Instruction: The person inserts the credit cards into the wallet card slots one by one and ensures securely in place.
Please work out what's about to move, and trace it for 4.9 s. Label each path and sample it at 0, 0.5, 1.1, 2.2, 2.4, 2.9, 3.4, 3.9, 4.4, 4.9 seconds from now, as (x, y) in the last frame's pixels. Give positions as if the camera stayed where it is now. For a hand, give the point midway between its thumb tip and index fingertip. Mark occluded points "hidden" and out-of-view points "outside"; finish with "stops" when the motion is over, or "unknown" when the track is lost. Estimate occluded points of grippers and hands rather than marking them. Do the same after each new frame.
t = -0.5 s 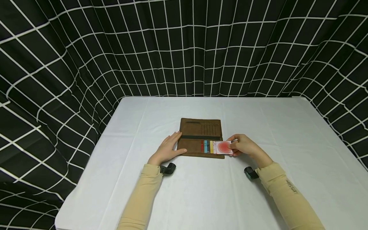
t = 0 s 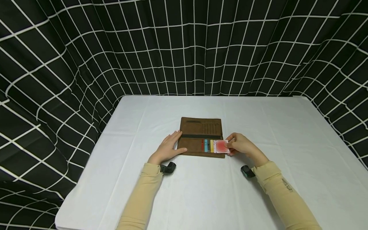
right hand: (229, 144) (228, 144) (227, 144) (226, 144) (225, 144) (224, 144) (223, 143) stops

